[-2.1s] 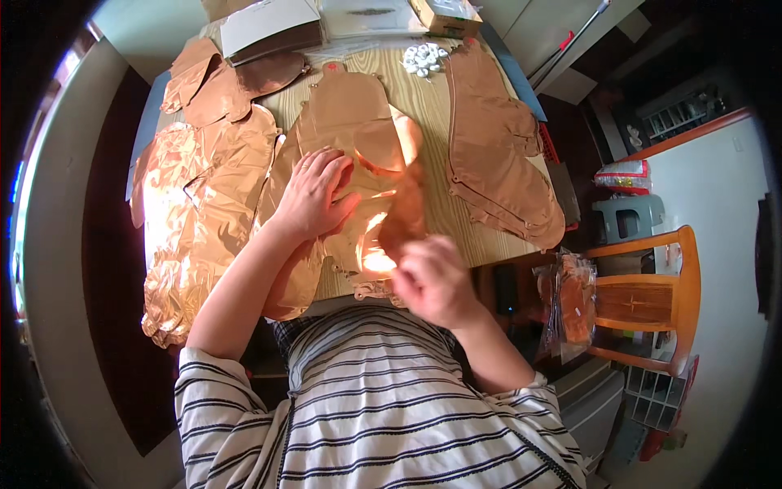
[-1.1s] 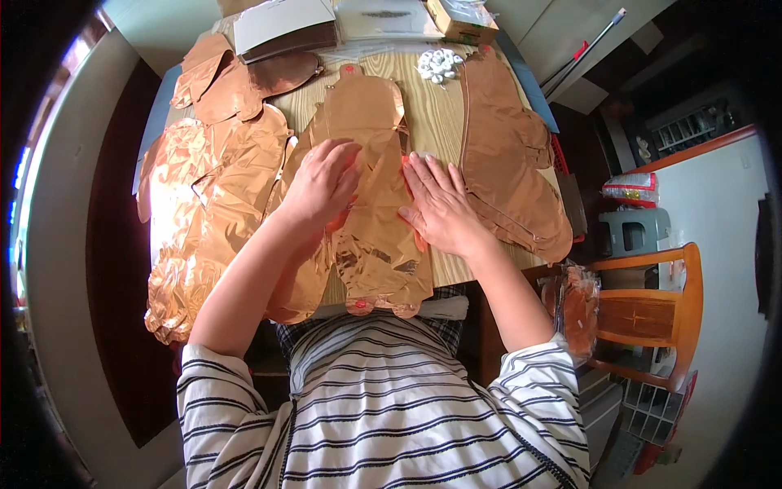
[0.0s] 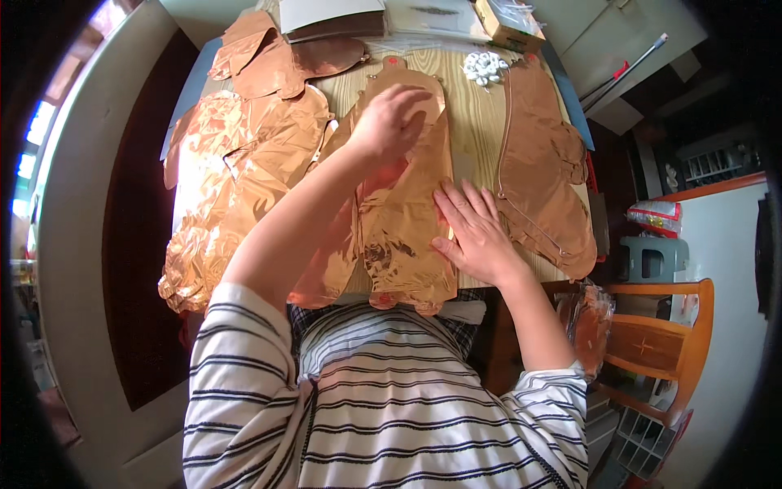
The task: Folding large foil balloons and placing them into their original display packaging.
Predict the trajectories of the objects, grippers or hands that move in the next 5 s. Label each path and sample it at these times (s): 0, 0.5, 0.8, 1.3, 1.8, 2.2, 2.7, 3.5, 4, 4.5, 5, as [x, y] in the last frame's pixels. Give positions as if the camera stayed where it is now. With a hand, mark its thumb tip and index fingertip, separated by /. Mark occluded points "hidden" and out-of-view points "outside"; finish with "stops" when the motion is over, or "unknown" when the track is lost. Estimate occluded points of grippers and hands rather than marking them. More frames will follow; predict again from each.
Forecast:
copper foil letter balloon: [398, 191] [385, 192] [385, 194] [402, 186] [406, 186] [405, 183] [403, 180] [404, 180] [402, 183] [405, 182] [403, 170]
left hand: [419, 116]/[425, 100] [290, 291]/[298, 295] [312, 290]/[317, 286] [402, 273]/[411, 255] [383, 220]/[377, 169] [375, 152]/[357, 112] [373, 117]/[350, 96] [370, 135]/[356, 103] [378, 141]/[358, 103] [381, 188]/[366, 140] [379, 190]/[365, 141]
right hand: [434, 241]/[441, 190] [431, 231]/[436, 182] [432, 232]/[435, 181] [449, 224]/[436, 184] [442, 216]/[435, 182] [452, 143]/[445, 126] [431, 95]/[429, 99] [439, 152]/[446, 122] unknown

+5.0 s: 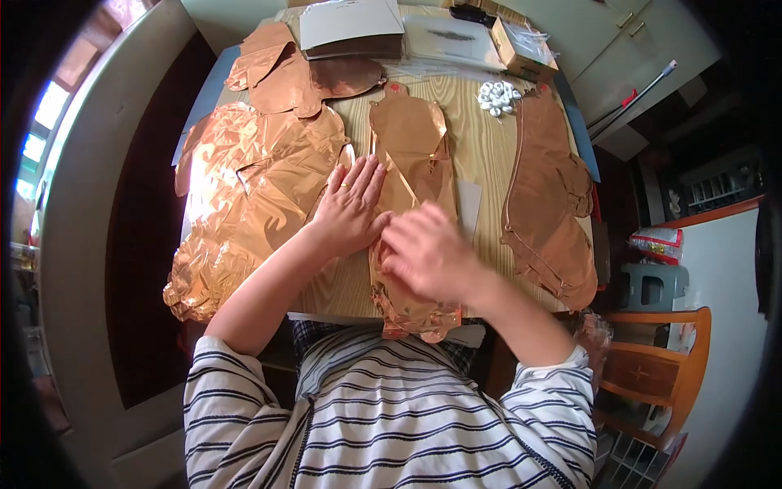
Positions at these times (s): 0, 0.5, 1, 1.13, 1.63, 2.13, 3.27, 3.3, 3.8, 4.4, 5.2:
left hand: [389, 216]/[378, 166] [384, 176]/[372, 137] [386, 167]/[373, 130] [383, 167]/[372, 130] [387, 167]/[375, 128] [390, 168]/[378, 129] [401, 169]/[382, 123] [410, 171]/[395, 124] [444, 170]/[443, 136] [443, 179]/[444, 126] [434, 133]/[435, 108]
right hand: [390, 259]/[391, 225] [376, 281]/[370, 250] [377, 296]/[372, 265] [388, 268]/[384, 238] [414, 166]/[430, 134] [421, 163]/[437, 130] [430, 177]/[446, 138] [429, 177]/[446, 138] [424, 208]/[443, 165] [420, 288]/[434, 233] [421, 288]/[434, 235]

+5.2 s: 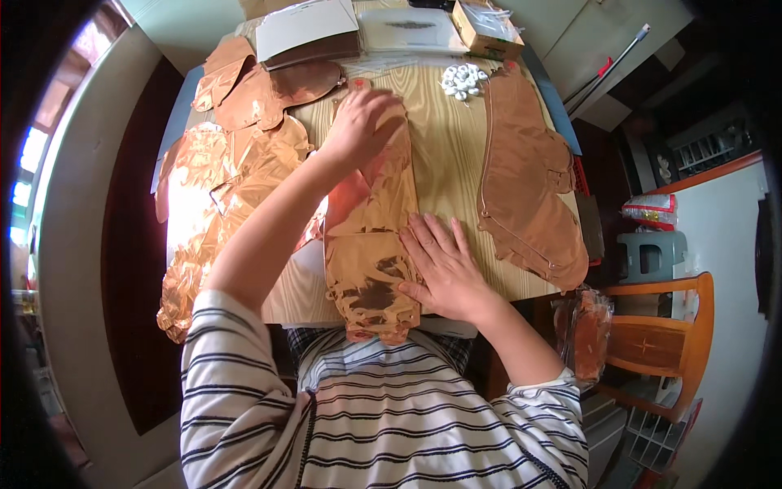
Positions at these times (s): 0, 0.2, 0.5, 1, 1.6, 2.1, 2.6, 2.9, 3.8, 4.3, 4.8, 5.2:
copper foil letter balloon: [371, 208] [372, 210] [375, 221] [371, 233] [387, 251] [387, 252] [384, 294] [387, 282] [396, 297] [395, 300] [399, 307] [399, 311]
FALL packaging card with white back: [310, 254] [310, 254] [310, 254] [425, 249] [446, 291] [509, 304] [370, 241] [368, 246] [386, 266] [384, 265] [386, 270] [389, 276]
left hand: [396, 126]/[395, 101] [358, 213]/[364, 188] [352, 250]/[356, 219] [350, 261]/[355, 226] [355, 283]/[365, 243] [366, 287]/[369, 241] [309, 277]/[296, 236] [329, 295]/[346, 252] [346, 313]/[357, 284] [352, 310]/[360, 294] [345, 309]/[360, 282] [345, 311]/[360, 289]
right hand: [401, 286]/[408, 230] [405, 290]/[409, 233] [444, 291]/[445, 252] [426, 307]/[425, 251] [441, 306]/[422, 320] [574, 266]/[571, 279] [346, 245]/[352, 202] [462, 317]/[441, 279] [450, 301]/[447, 281] [443, 306]/[441, 293] [443, 310]/[440, 300] [445, 313]/[441, 303]

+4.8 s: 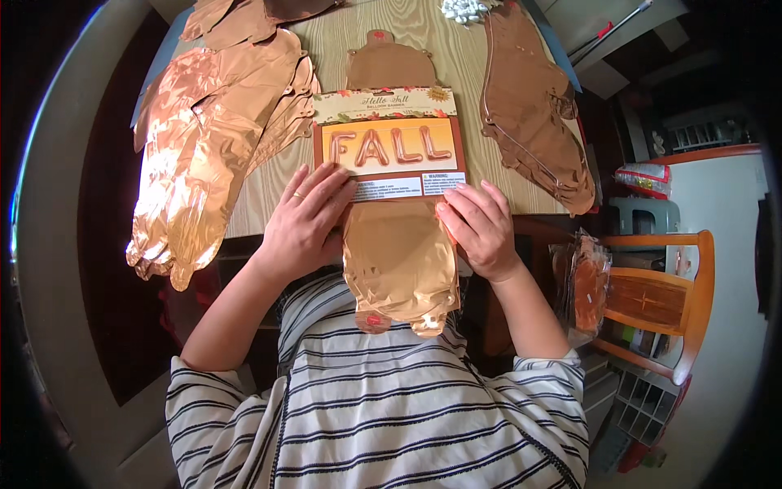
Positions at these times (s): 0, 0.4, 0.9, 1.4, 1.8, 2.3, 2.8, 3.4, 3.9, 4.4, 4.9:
copper foil letter balloon: [398, 209] [399, 215] [399, 222] [392, 152] [391, 142] [376, 162] [413, 120] [401, 139] [396, 140] [399, 140] [392, 136]
FALL packaging card with white back: [389, 144] [392, 151] [392, 159] [392, 158] [392, 152] [377, 170] [424, 143] [405, 163] [402, 165] [403, 167] [398, 161]
left hand: [335, 221]/[353, 183] [335, 223]/[353, 191] [338, 221]/[342, 215] [347, 202]/[337, 197] [347, 207]/[345, 187] [350, 258]/[364, 238] [390, 241]/[406, 213] [362, 235]/[381, 212] [352, 239]/[372, 216] [343, 216]/[351, 194] [344, 224]/[354, 205]
right hand: [447, 221]/[444, 206] [450, 224]/[445, 210] [453, 215]/[455, 207] [450, 198]/[453, 191] [401, 226]/[398, 198] [412, 235]/[406, 211] [468, 187]/[457, 195] [451, 224]/[455, 226] [422, 224]/[420, 204] [427, 213]/[429, 196] [427, 208]/[429, 187]

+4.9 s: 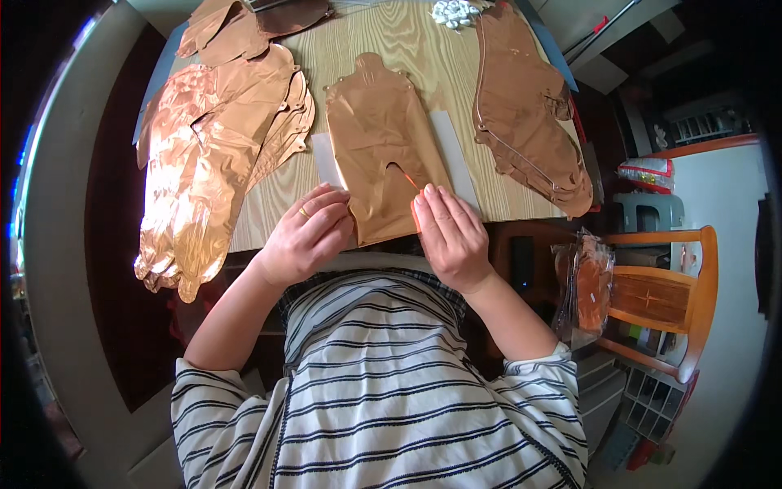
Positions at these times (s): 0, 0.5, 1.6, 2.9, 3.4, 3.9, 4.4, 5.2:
copper foil letter balloon: [382, 149] [379, 149] [387, 137] [389, 125] [395, 137] [392, 127] [390, 129] [387, 169]
FALL packaging card with white back: [391, 172] [387, 172] [390, 160] [393, 157] [397, 163] [395, 161] [394, 164] [384, 205]
left hand: [340, 236]/[349, 217] [369, 251]/[386, 234] [347, 231]/[363, 210] [398, 201]/[417, 168] [393, 102]/[402, 62] [420, 235]/[401, 166] [413, 241]/[400, 168] [372, 254]/[389, 222]
right hand: [422, 216]/[422, 196] [413, 220]/[415, 199] [452, 231]/[447, 194] [396, 256]/[380, 214] [405, 251]/[379, 213] [439, 196]/[434, 158] [419, 135]/[435, 95] [451, 227]/[450, 242]

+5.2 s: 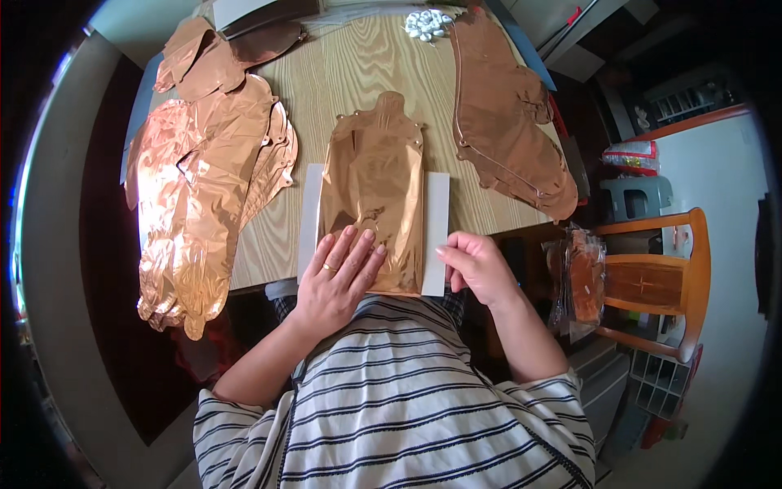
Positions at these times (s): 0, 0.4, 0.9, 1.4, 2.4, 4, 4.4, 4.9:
copper foil letter balloon: [374, 196] [363, 193] [368, 182] [366, 181] [368, 180] [376, 165] stops
FALL packaging card with white back: [374, 230] [477, 107] [375, 215] stops
left hand: [367, 278]/[380, 248] [358, 265]/[365, 239] [380, 257]/[384, 225] [383, 260]/[387, 225] [332, 209]/[308, 173] [329, 191]/[299, 154] [331, 191]/[303, 156] [332, 225]/[304, 178]
right hand: [441, 246]/[442, 259] [520, 142]/[515, 151] [456, 219]/[467, 229] [422, 243]/[423, 256] [428, 220]/[428, 238] [426, 244]/[429, 235] [429, 238]/[432, 223] [428, 239]/[430, 223]

